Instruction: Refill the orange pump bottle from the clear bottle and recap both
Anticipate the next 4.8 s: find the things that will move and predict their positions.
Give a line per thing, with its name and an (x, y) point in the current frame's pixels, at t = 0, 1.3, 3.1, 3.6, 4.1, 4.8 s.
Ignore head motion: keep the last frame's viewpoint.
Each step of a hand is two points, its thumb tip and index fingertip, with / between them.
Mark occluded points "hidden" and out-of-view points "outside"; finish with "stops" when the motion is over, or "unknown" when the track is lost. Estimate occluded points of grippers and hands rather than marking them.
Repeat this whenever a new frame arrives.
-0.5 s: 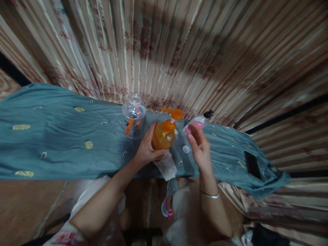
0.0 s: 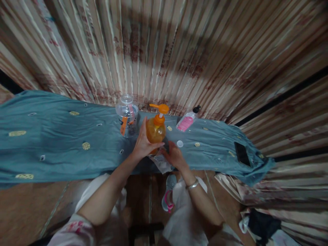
orange pump bottle: (156, 132) (156, 139) hidden (150, 137) (151, 137) (152, 139)
white tissue: (162, 163) (172, 129) hidden (152, 166) (157, 158) (166, 135)
left hand: (165, 145)/(147, 117) (166, 147)/(153, 121) unknown
right hand: (161, 151)/(165, 143) (169, 130)/(163, 119) unknown

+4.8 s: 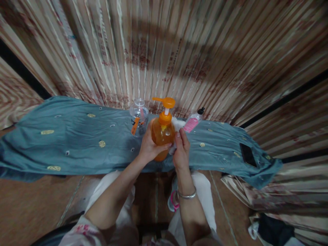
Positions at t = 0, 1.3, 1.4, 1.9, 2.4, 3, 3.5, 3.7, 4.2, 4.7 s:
white tissue: (176, 130) hidden hidden (159, 166) (165, 158) (170, 151) (177, 136) (179, 128) (172, 146) (163, 168)
left hand: (173, 144)/(159, 120) (173, 146)/(159, 121) (173, 145)/(159, 120) (171, 145)/(160, 121) (163, 135)/(155, 123) (166, 137)/(151, 121) (168, 141)/(155, 123) (168, 141)/(155, 123) (167, 139)/(154, 122) (169, 141)/(157, 122)
right hand: (176, 134)/(175, 128) (164, 137)/(158, 137) (162, 139)/(158, 138) (165, 147)/(160, 146) (168, 147)/(166, 143) (172, 147)/(170, 143) (174, 139)/(176, 133) (176, 132)/(174, 128) (173, 135)/(168, 136) (165, 145)/(158, 146)

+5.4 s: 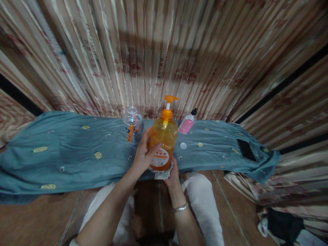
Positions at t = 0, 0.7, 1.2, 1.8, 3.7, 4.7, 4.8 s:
orange pump bottle: (163, 141) (158, 142) (159, 145) (162, 145) (153, 139) (148, 138) (147, 138)
white tissue: (163, 174) (163, 171) (169, 164) (176, 146) (150, 177) (164, 148) (165, 149)
left hand: (160, 144)/(153, 128) (166, 150)/(149, 127) (167, 153)/(152, 130) (168, 155)/(156, 132) (162, 148)/(143, 124) (159, 147)/(137, 123) (158, 147)/(137, 124)
right hand: (169, 154)/(163, 150) (166, 156)/(163, 152) (172, 153)/(166, 150) (177, 140)/(169, 139) (155, 158)/(148, 159) (160, 150)/(158, 151) (155, 154)/(154, 151)

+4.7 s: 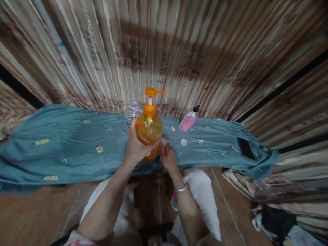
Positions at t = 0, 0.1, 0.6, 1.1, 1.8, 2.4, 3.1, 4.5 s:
orange pump bottle: (149, 133) (148, 133) (154, 134) (171, 131) (193, 118) (197, 119) (197, 121) (192, 123)
white tissue: (165, 143) (165, 145) (163, 155) (158, 152) stops
white bottle cap: (183, 142) (183, 142) (183, 142) (183, 142) (183, 142) (183, 142) (183, 142) (165, 141)
left hand: (160, 143)/(139, 118) (160, 143)/(138, 118) (162, 142)/(142, 119) (176, 142)/(156, 118) (188, 126)/(179, 110) (189, 128)/(184, 114) (187, 132)/(186, 115) (143, 125)/(122, 112)
right hand: (161, 146)/(159, 147) (155, 150)/(154, 146) (163, 154)/(160, 142) (165, 148)/(170, 134) (183, 130)/(186, 122) (186, 130)/(189, 125) (186, 134)/(191, 127) (162, 145)/(163, 140)

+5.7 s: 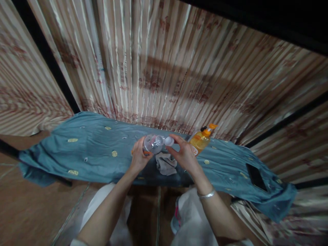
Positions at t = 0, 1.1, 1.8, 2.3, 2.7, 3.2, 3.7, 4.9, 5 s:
right hand: (167, 147)/(167, 135) (167, 150)/(164, 141) (163, 145)/(169, 142) (166, 148)/(165, 139) (165, 147)/(167, 143) (163, 144)/(168, 145) (165, 148)/(164, 139) (165, 147)/(166, 143) (165, 147)/(167, 144)

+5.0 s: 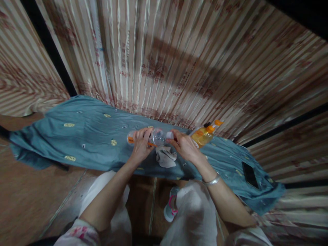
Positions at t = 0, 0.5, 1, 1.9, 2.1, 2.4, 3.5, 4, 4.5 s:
clear plastic bottle with orange label: (148, 138) (147, 137) (152, 133) (148, 129) stops
white bottle cap: (170, 136) (169, 134) (165, 127) (155, 117) (153, 118) (153, 118) stops
left hand: (155, 143)/(152, 129) (154, 142)/(151, 128) (158, 141)/(148, 122) (156, 136)/(146, 120) (155, 136)/(145, 121) unknown
right hand: (168, 140)/(170, 137) (166, 138)/(169, 134) (161, 130)/(164, 119) (151, 120)/(154, 111) (148, 128)/(158, 112) (143, 137)/(157, 120) (151, 142)/(158, 130) (158, 153)/(157, 145) (144, 139)/(154, 125)

